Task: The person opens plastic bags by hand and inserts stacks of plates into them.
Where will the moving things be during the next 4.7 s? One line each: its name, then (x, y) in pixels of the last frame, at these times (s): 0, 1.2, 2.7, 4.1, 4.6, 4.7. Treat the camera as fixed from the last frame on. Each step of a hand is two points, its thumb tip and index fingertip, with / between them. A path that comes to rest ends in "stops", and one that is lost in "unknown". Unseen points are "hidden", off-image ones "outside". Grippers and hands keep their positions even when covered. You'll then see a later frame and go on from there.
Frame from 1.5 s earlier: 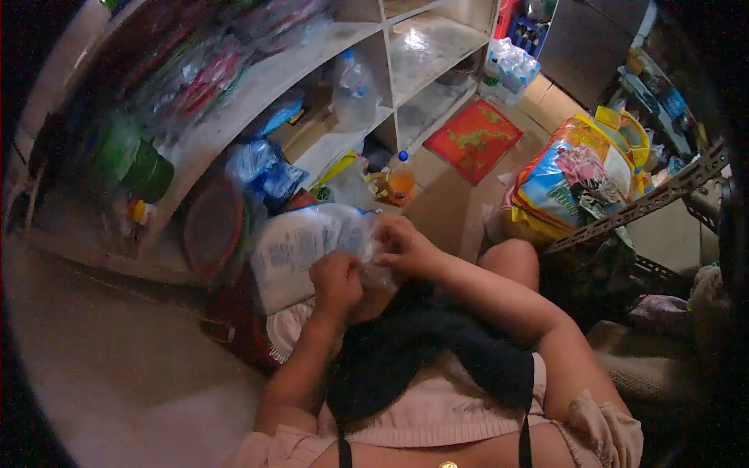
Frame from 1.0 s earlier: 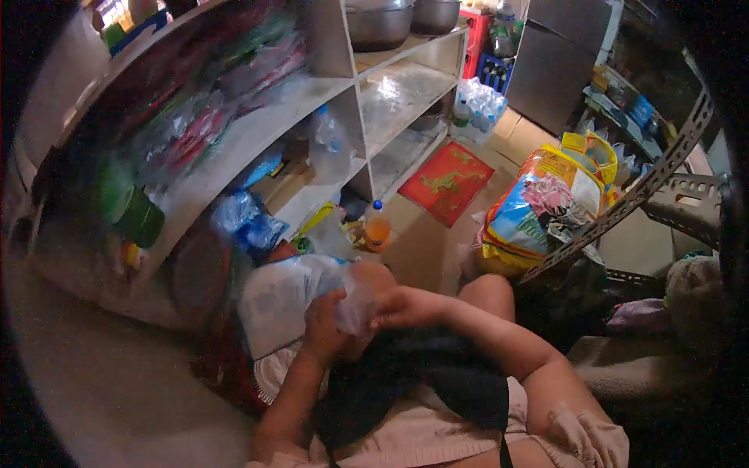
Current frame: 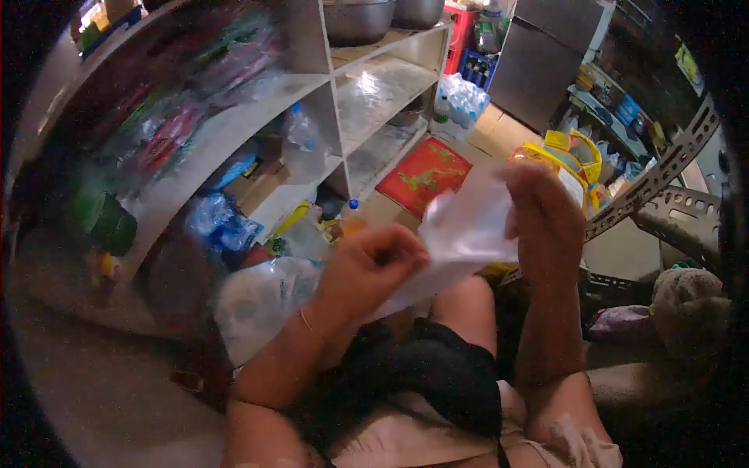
clear plastic bag: (462, 240) (393, 208) (393, 268) (389, 243) (362, 244) (360, 244)
left hand: (423, 268)/(416, 256) (399, 236)/(405, 239) (382, 249)/(382, 252) (283, 339)/(285, 327) (271, 344)/(272, 334) (266, 339)/(265, 330)
right hand: (507, 191)/(502, 181) (413, 248)/(421, 240) (436, 257)/(432, 243) (459, 261)/(450, 244) (433, 270)/(424, 257) (432, 275)/(424, 262)

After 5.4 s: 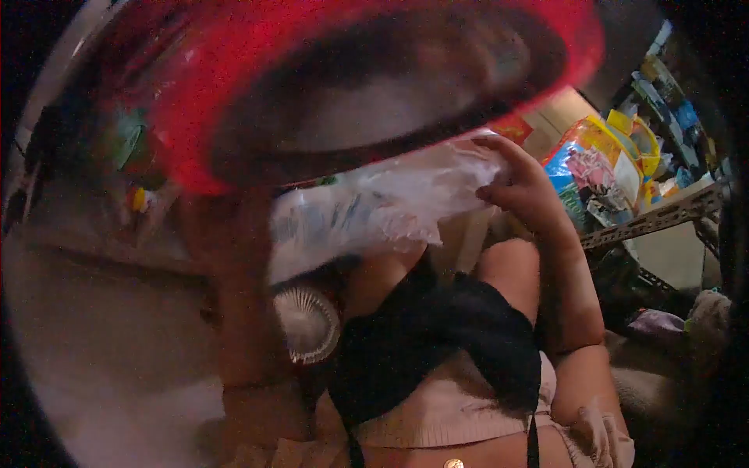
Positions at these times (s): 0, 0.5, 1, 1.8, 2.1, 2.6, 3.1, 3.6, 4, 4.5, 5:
printed pack of plastic bags: (318, 228) (318, 228) (318, 228) (318, 228) (318, 228) (318, 228) (285, 231) (284, 223) stops
clear plastic bag: (439, 181) (475, 206) (497, 183) (434, 187) (382, 191) (208, 212) (217, 211) stops
stack of red-rimmed foil plates: (374, 82) (481, 187) (498, 196) (432, 240) (389, 184) (207, 209) (217, 209) stops
clear plastic bag: (406, 227) (406, 227) (406, 227) (406, 227) (406, 227) (406, 227) (386, 253) (407, 246) (418, 210) (399, 217) (424, 183)
left hand: (297, 188)/(294, 170) (455, 188)/(467, 176) (449, 195)/(457, 162) (409, 161)/(409, 155) (378, 237)/(378, 221) (236, 231)/(225, 230) (370, 245)/(366, 227) (367, 199)/(361, 209) (343, 181)/(336, 193) (335, 199)/(320, 200) (420, 237)/(413, 227)
right hand: (489, 187)/(486, 148) (516, 199)/(501, 152) (550, 192)/(544, 153) (523, 212)/(513, 197) (458, 191)/(446, 192) (424, 221)/(433, 206) (413, 254)/(413, 234) (464, 213)/(462, 214) (480, 209)/(462, 190) (446, 234)/(437, 220) (453, 214)/(451, 199)

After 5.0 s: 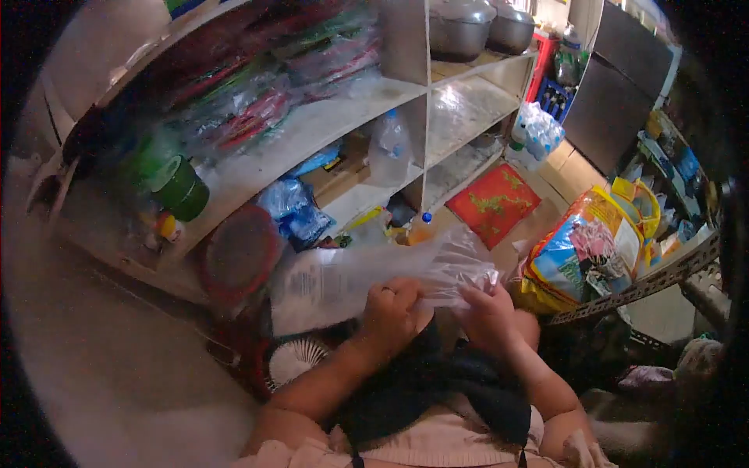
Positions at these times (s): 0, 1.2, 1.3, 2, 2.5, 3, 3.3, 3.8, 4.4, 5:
clear plastic bag: (445, 267) (449, 286) (446, 270) (422, 271) (422, 282) (422, 291) (419, 250) (443, 247) (473, 283) (472, 198)
stack of red-rimmed foil plates: (298, 365) (298, 365) (298, 365) (298, 365) (298, 365) (308, 359) (291, 238) (461, 243) (482, 290) (478, 238)
left hand: (432, 307)/(427, 298) (445, 273)/(442, 275) (469, 305)/(461, 292) (395, 309)/(400, 303) (311, 338)/(316, 329) (294, 330)/(300, 322) (227, 272)/(222, 260) (368, 251)/(358, 242) (468, 286)/(476, 262) (361, 248)/(355, 220)
right hand: (463, 289)/(462, 275) (474, 281)/(484, 267) (480, 275)/(484, 260) (503, 283)/(508, 266) (498, 289)/(487, 269) (482, 303)/(475, 275) (470, 297)/(465, 253) (493, 267)/(490, 225) (518, 317)/(518, 265) (533, 232)/(523, 230)

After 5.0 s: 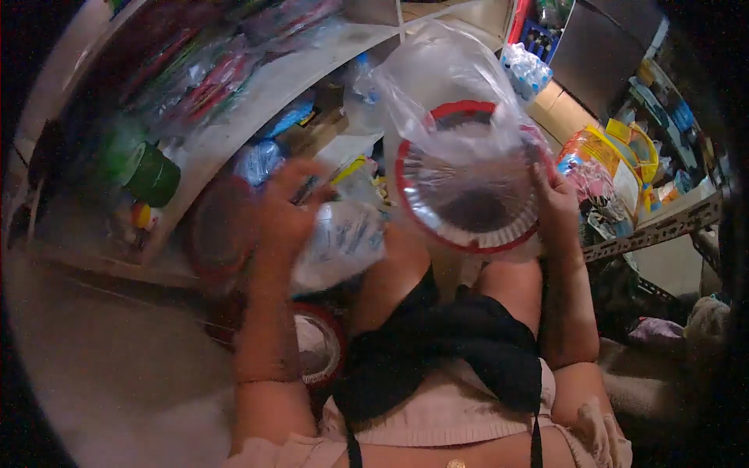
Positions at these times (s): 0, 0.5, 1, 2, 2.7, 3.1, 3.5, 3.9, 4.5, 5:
printed pack of plastic bags: (337, 243) (337, 243) (337, 243) (313, 245) (304, 244) (301, 247) (308, 244) (295, 246) (254, 157) (262, 157)
clear plastic bag: (459, 135) (333, 261) (239, 211) (221, 223) stops
stack of red-rimmed foil plates: (470, 178) (342, 265) (238, 208) (221, 220) stops
clear plastic bag: hidden hidden hidden hidden hidden hidden hidden (446, 180) (424, 240) (387, 214)
left hand: (340, 201)/(329, 171) (373, 239)/(392, 183) (234, 250)/(231, 241) (361, 248)/(356, 243) (347, 232)/(345, 235) (337, 242)/(333, 241) (347, 268)/(344, 251) (346, 262)/(356, 254) (276, 196)/(274, 185) (362, 227)/(363, 213)
right hand: (531, 169)/(519, 168) (473, 224)/(469, 204) (452, 216)/(446, 204) (432, 263)/(432, 255) (398, 265)/(390, 255) (362, 264)/(360, 261) (371, 257)/(369, 254) (567, 169)/(558, 157) (485, 213)/(485, 216) (414, 231)/(420, 198)

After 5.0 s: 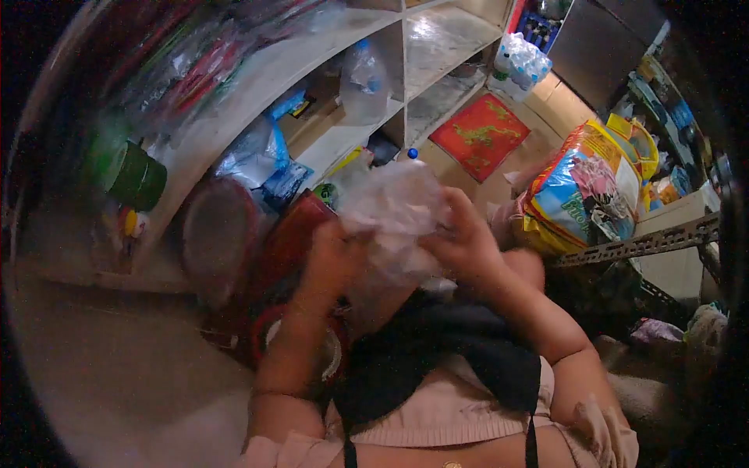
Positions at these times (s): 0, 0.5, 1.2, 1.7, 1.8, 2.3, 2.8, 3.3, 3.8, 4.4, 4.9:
clear plastic bag: (394, 216) (327, 247) (349, 236) (362, 247) (360, 248) (380, 260) (423, 264) (381, 249) (385, 252) (400, 245) (483, 219)
stack of red-rimmed foil plates: (307, 347) (307, 347) (307, 347) (307, 347) (307, 347) (307, 347) (307, 347) (307, 347) (305, 352) (214, 185) (461, 231)
left hand: (368, 231)/(367, 215) (278, 242)/(265, 229) (385, 268)/(380, 263) (408, 279)/(391, 267) (409, 281)/(392, 266) (358, 249)/(359, 242) (408, 266)/(394, 252) (306, 260)/(296, 243) (266, 321)/(256, 312) (191, 303)/(168, 290) (417, 242)/(423, 218)
right hand: (424, 236)/(430, 200) (460, 224)/(465, 235) (389, 263)/(395, 273) (395, 266)/(402, 274) (394, 267)/(401, 276) (424, 247)/(431, 251) (431, 233)/(430, 206) (494, 217)/(486, 213) (473, 224)/(464, 209) (443, 232)/(431, 174) (465, 239)/(448, 189)

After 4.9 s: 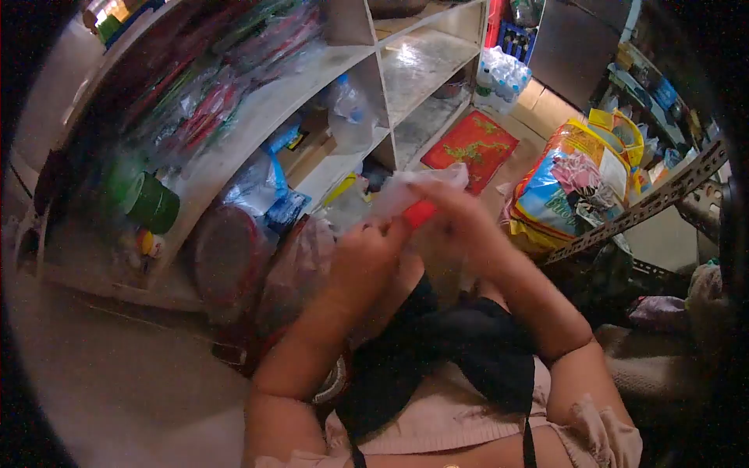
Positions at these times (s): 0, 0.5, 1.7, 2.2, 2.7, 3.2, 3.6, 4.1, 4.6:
clear plastic bag: (410, 199) (389, 192) (313, 248) (213, 257) stops
stack of red-rimmed foil plates: (412, 220) (416, 207) (318, 242) (212, 254) stops
clear plastic bag: (298, 269) (298, 269) (298, 269) (298, 269) (307, 252) (308, 231) (349, 239) (335, 251) (358, 254)
left hand: (394, 245)/(398, 223) (414, 235)/(397, 190) (310, 277)/(304, 262) (294, 264)/(291, 257) (326, 263)/(324, 253) (244, 172)/(248, 182) (270, 177)/(256, 172) (403, 232)/(397, 213) (396, 192)/(384, 197)
right hand: (430, 235)/(408, 192) (457, 210)/(448, 168) (393, 232)/(387, 236) (399, 246)/(401, 249) (396, 254)/(401, 239) (441, 231)/(427, 232) (434, 234)/(435, 238) (421, 257)/(421, 252) (417, 273)/(411, 269)

